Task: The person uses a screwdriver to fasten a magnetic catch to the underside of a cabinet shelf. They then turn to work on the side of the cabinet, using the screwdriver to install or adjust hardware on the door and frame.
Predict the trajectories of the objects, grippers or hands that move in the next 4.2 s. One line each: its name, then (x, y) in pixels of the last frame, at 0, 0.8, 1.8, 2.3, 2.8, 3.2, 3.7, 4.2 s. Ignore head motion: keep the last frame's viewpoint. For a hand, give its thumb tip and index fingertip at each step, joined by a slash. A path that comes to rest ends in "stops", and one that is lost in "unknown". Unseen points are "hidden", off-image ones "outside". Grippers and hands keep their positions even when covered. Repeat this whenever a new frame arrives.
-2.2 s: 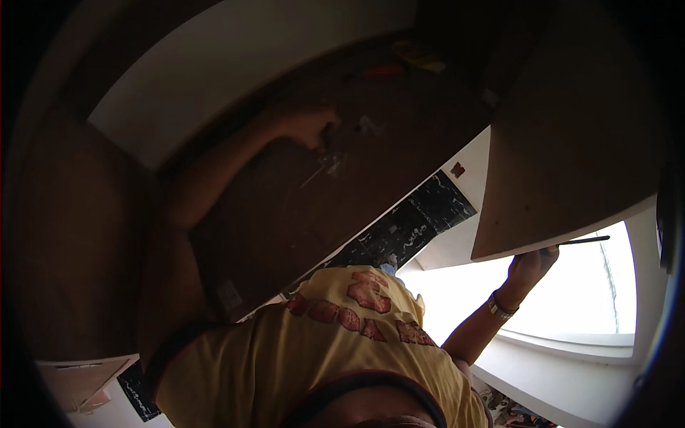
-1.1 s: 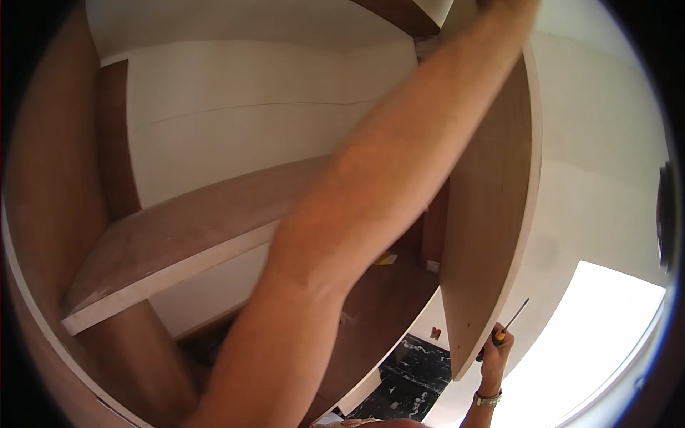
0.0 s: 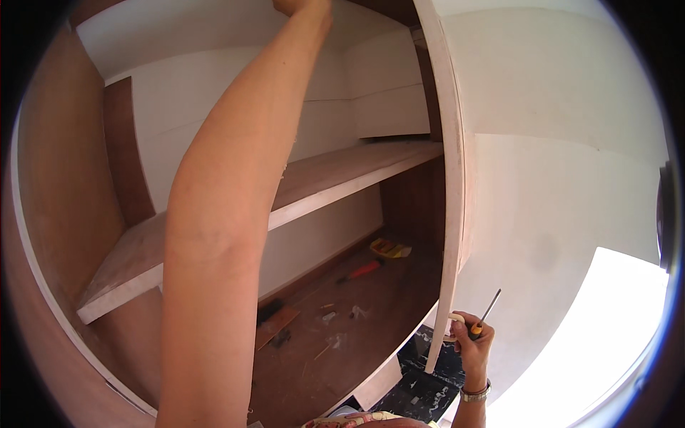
black and yellow screwdriver: (478, 326) (475, 330) (476, 331) (476, 332) (477, 332) (478, 333) (477, 332) (530, 319)
wooden cabinet door with handle: (454, 182) (452, 178) (453, 179) (454, 179) (455, 179) (457, 179) (456, 178) (474, 108)

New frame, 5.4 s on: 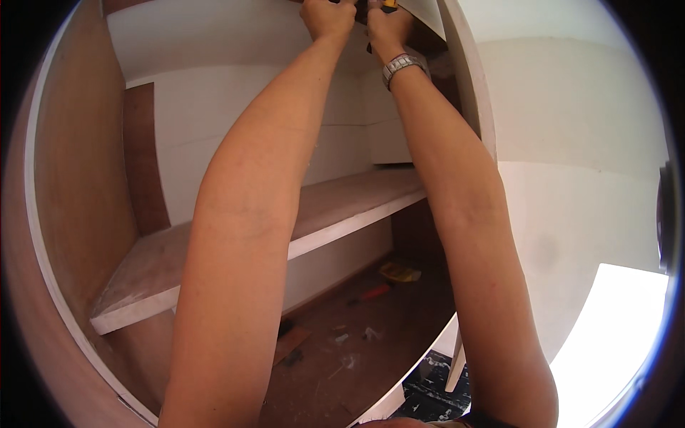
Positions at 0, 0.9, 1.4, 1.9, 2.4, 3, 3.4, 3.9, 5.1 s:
black and yellow screwdriver: (389, 4) (378, 18) (377, 21) (392, 3) (379, 14) (373, 34) (381, 63) (370, 52) (365, 51)
left hand: outside outside outside outside (343, 3)/(344, 4) outside outside outside outside
right hand: (375, 1)/(378, 14) outside/(376, 5) outside/(372, 5) outside (365, 1)/(369, 3) (367, 3)/(371, 5) (371, 64)/(386, 69) (359, 68)/(370, 51) (365, 57)/(367, 41)

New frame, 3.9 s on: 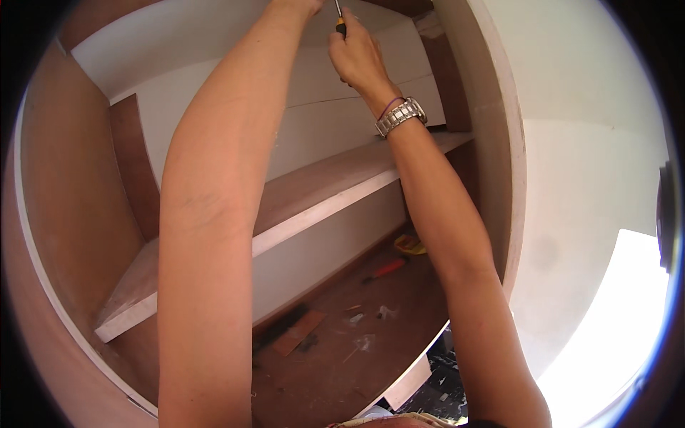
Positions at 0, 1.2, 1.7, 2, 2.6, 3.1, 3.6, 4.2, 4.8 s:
black and yellow screwdriver: (341, 22) (335, 22) (336, 19) (339, 17) (336, 18) (332, 16) (347, 31) (584, 295) (491, 304)
wooden cabinet door with handle: (500, 155) (500, 155) (500, 155) (500, 155) (500, 155) (500, 155) (500, 155) (500, 155) (459, 160)
right hand: (332, 40)/(342, 22) (335, 27)/(336, 12) (339, 29)/(338, 7) (337, 30)/(337, 8) (335, 29)/(335, 19) (329, 23)/(328, 13) (339, 39)/(345, 25) (549, 282)/(558, 268) (468, 309)/(467, 308)

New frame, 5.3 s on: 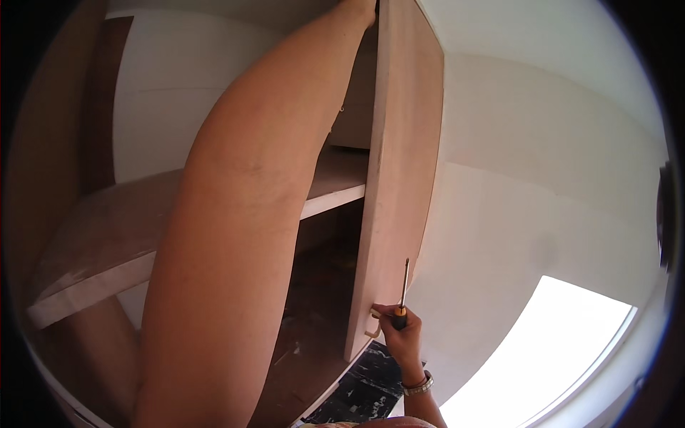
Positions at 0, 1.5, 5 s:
black and yellow screwdriver: (400, 311) (407, 310) (381, 340)
wooden cabinet door with handle: (402, 177) (409, 153) (378, 153)
right hand: (382, 315)/(380, 310) (386, 312)/(385, 310) (358, 339)/(359, 339)

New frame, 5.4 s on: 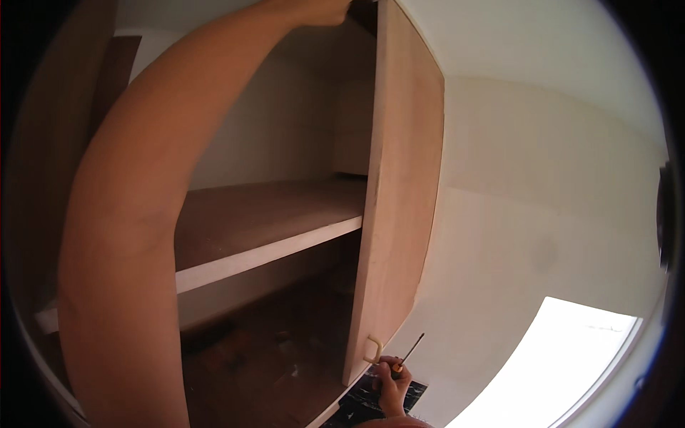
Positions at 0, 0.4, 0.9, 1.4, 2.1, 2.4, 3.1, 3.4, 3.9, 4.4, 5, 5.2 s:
black and yellow screwdriver: (398, 367) (400, 360) (439, 370) (446, 372) (446, 372) (446, 372) (460, 378) (430, 373) (402, 146) (385, 96) hidden hidden
wooden cabinet door with handle: (402, 198) (396, 205) (425, 248) (439, 249) (441, 252) (442, 252) (437, 255) stops
left hand: (338, 1)/outside (320, 31)/(319, 27) (340, 71)/(348, 74) (352, 60)/(357, 62) (356, 60)/(363, 56) (357, 58)/(363, 55) (356, 57)/(363, 58) (358, 57)/(364, 58) (359, 58)/(366, 59) (361, 60)/(373, 61) (361, 55)/(372, 55) (347, 59)/(351, 61)
right hand: (383, 363)/(382, 361) (382, 355)/(380, 355) (431, 362)/(424, 364) (438, 365)/(433, 366) (437, 365)/(432, 366) (438, 365)/(433, 367) (453, 367)/(452, 366) (412, 359)/(412, 358) (377, 138)/(376, 140) (377, 68)/(383, 68) (380, 62)/(384, 62) (357, 63)/(363, 63)

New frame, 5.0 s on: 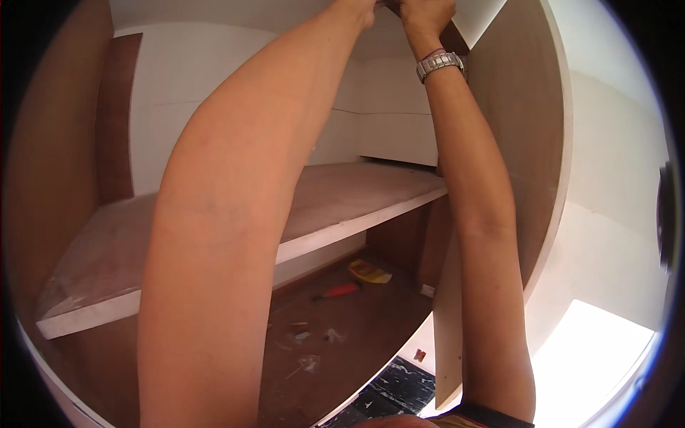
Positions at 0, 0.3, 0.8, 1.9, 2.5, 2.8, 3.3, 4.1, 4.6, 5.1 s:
black and yellow screwdriver: hidden hidden hidden (408, 41) (382, 23) hidden hidden hidden outside outside
right hand: outside outside outside (403, 16)/(401, 19) outside outside outside outside outside outside

